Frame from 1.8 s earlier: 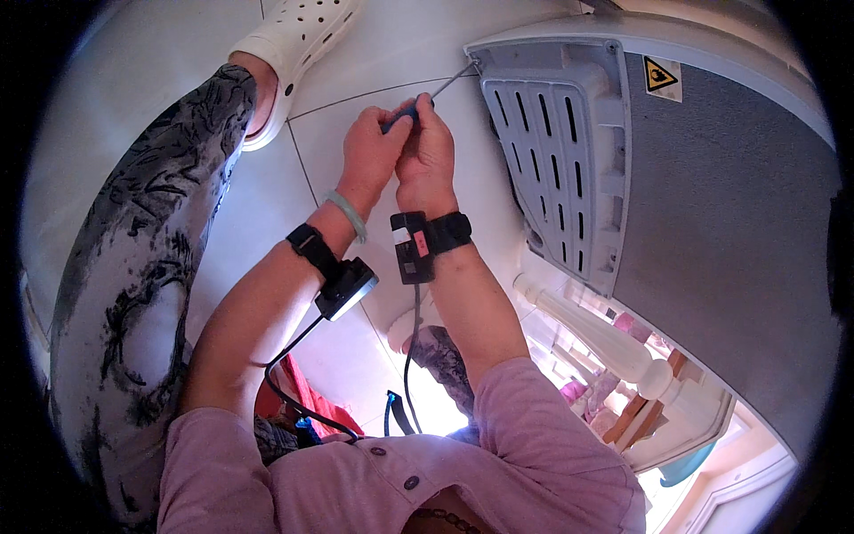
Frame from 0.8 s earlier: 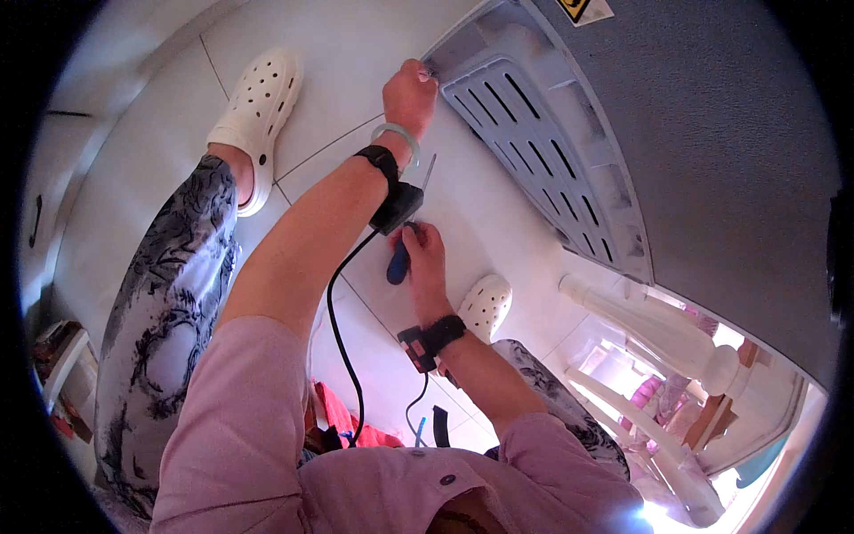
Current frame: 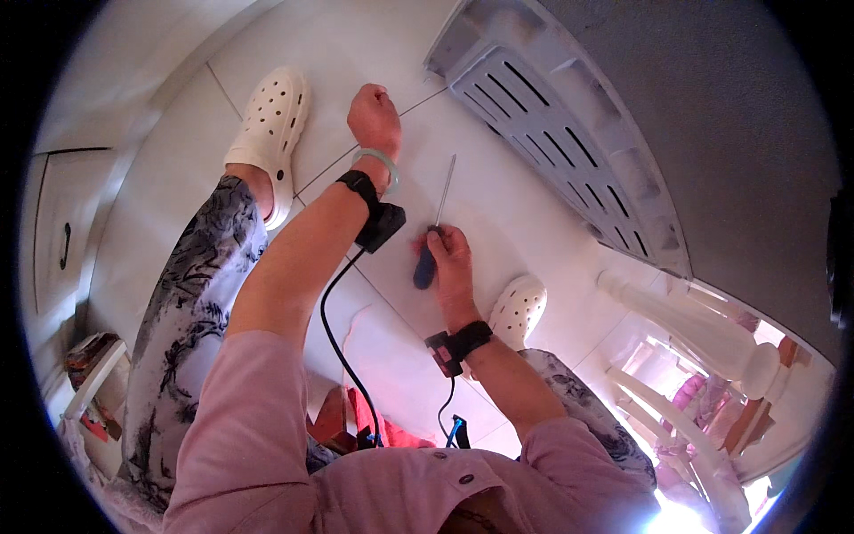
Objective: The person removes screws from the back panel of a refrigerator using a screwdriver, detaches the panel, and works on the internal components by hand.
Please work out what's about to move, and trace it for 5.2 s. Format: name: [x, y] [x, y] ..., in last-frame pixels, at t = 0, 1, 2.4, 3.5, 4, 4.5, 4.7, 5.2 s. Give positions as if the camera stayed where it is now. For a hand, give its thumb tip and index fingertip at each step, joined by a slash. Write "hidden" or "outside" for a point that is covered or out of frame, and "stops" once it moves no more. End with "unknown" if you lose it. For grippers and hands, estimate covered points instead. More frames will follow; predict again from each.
blue-handled screwdriver: [436, 228] [496, 262] hidden hidden hidden hidden hidden hidden
left hand: [385, 94]/[388, 92] [438, 210]/[435, 220] unknown
right hand: [432, 234]/[431, 229] [477, 258]/[475, 262] unknown

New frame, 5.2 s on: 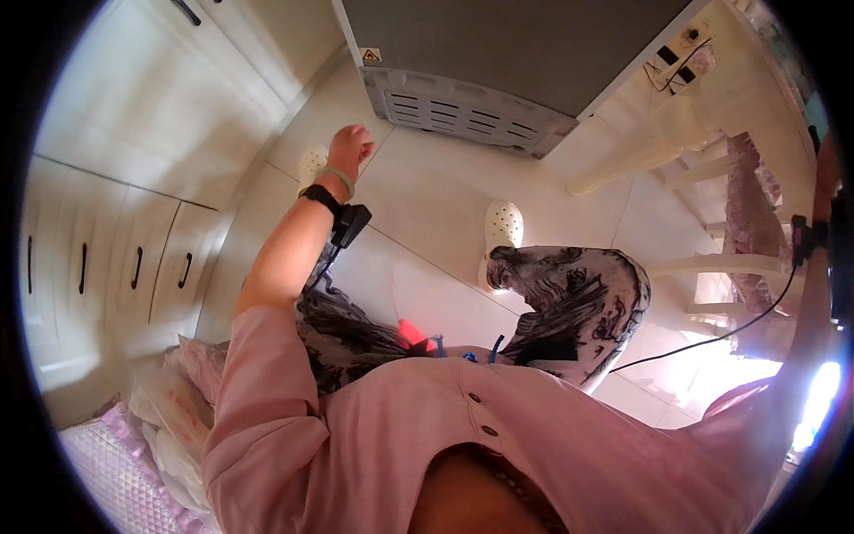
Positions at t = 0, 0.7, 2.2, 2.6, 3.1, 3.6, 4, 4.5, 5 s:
gray vented refrigerator back panel: [464, 113] [473, 111] [477, 108] [484, 106] [485, 111] [466, 135] [458, 166] [446, 175] [436, 179]
left hand: [365, 129]/[367, 129] [366, 90]/[363, 76] [433, 96]/[442, 81] [434, 92]/[442, 78] [439, 91]/[444, 78] [421, 139]/[429, 129] [417, 187]/[423, 180] [425, 211]/[429, 202] [435, 219]/[437, 212]

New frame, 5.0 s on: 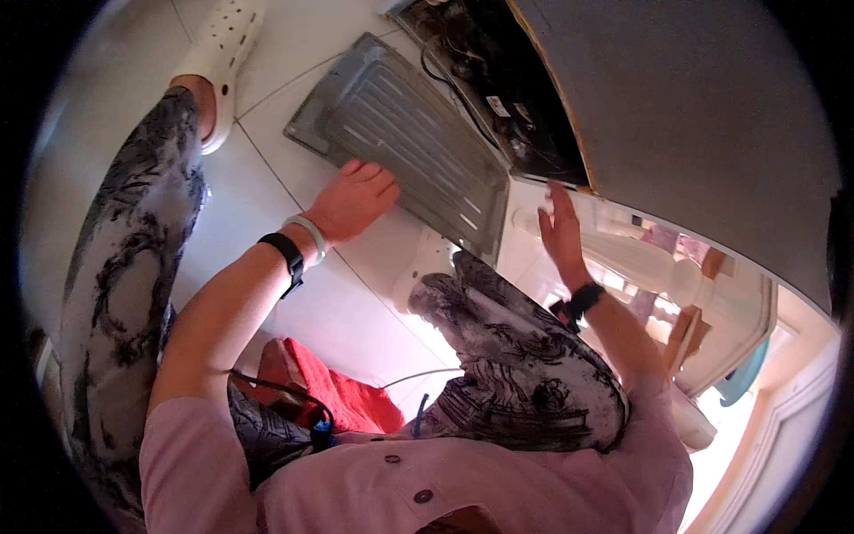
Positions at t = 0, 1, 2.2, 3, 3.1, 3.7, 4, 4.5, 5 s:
gray vented refrigerator back panel: [407, 144] [409, 139] [409, 143] [416, 144] [423, 141] [459, 166] stops
left hand: [379, 204]/[388, 194] [386, 197]/[392, 191] [388, 202]/[397, 190] [385, 184]/[397, 171] [388, 176]/[401, 161] [508, 54]/[485, 38] [505, 46]/[488, 44] [506, 46]/[494, 43] [511, 49]/[499, 47]
right hand: [541, 213]/[548, 187] [548, 163]/[559, 142] [551, 155]/[564, 135] [551, 148]/[552, 141] [550, 147]/[551, 141] [548, 179]/[549, 172] [556, 148]/[540, 143] [534, 140]/[535, 130] [546, 143]/[539, 133]

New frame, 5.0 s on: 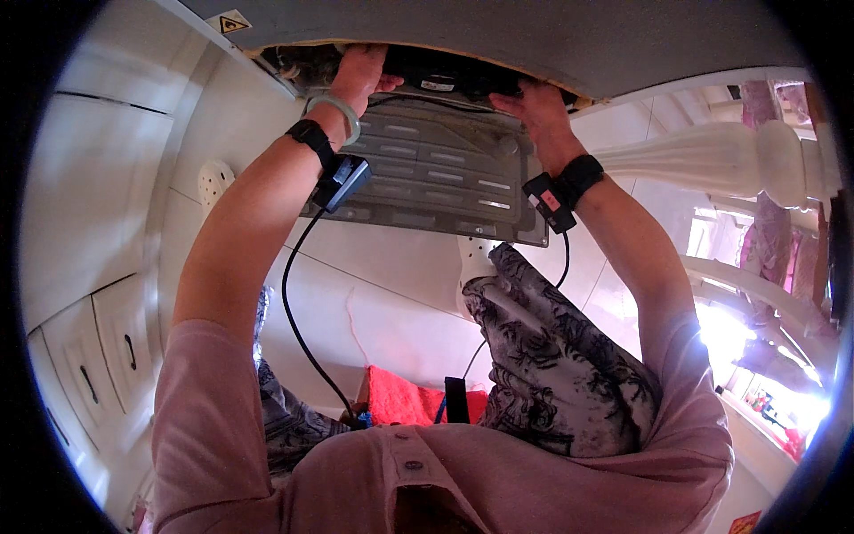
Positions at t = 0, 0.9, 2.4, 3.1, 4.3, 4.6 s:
left hand: [384, 39]/[389, 40] [373, 25]/[362, 11] [372, 59]/[370, 42] [370, 63]/[366, 51] [372, 30]/[381, 29] [371, 29]/[379, 28]
right hand: [518, 79]/[511, 72] [522, 81]/[509, 75] [515, 82]/[510, 73] [518, 77]/[514, 70] [514, 74]/[511, 64] [499, 80]/[500, 81]

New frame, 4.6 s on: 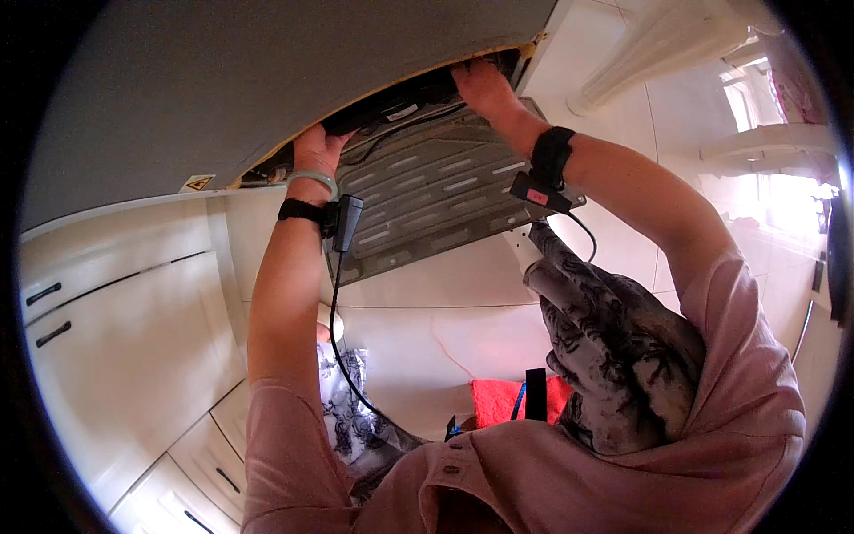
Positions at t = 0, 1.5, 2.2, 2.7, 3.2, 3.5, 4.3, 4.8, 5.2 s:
left hand: [312, 103]/[321, 95] [308, 101]/[318, 95] [308, 103]/[319, 95] [308, 103]/[321, 93] [360, 132]/[363, 122] [393, 113]/[388, 110] [391, 108]/[393, 101] [358, 96]/[384, 95] [340, 96]/[375, 95]
right hand: [449, 72]/[454, 71] [429, 56]/[424, 36] [455, 68]/[452, 63] [449, 65]/[452, 67] [448, 66]/[447, 56] [447, 66]/[448, 67] [445, 67]/[447, 70] [441, 81]/[453, 81] [467, 146]/[464, 146]

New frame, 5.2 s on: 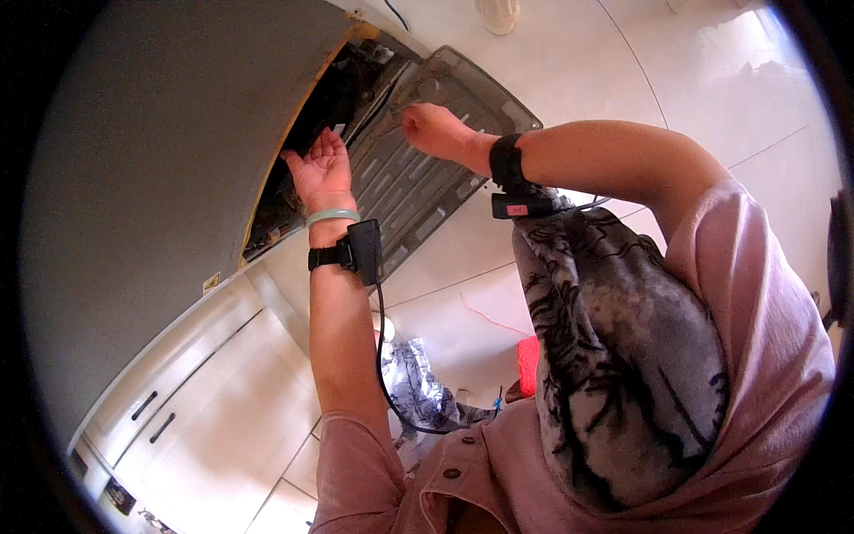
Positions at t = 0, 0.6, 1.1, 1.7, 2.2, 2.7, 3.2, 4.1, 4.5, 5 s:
left hand: [280, 154]/[310, 132] [272, 158]/[299, 141] [272, 159]/[297, 141] [274, 172]/[305, 159] [255, 189]/[252, 182] [251, 175]/[254, 166] [256, 170]/[261, 160] [253, 178]/[261, 159] stops
right hand: [406, 131]/[407, 131] [446, 149]/[448, 151] [441, 147]/[444, 149] [366, 106]/[362, 97] [331, 94]/[346, 87] [336, 77]/[338, 66] [337, 78]/[337, 68] [341, 76]/[342, 67] [335, 81]/[339, 74] [333, 80]/[341, 75]

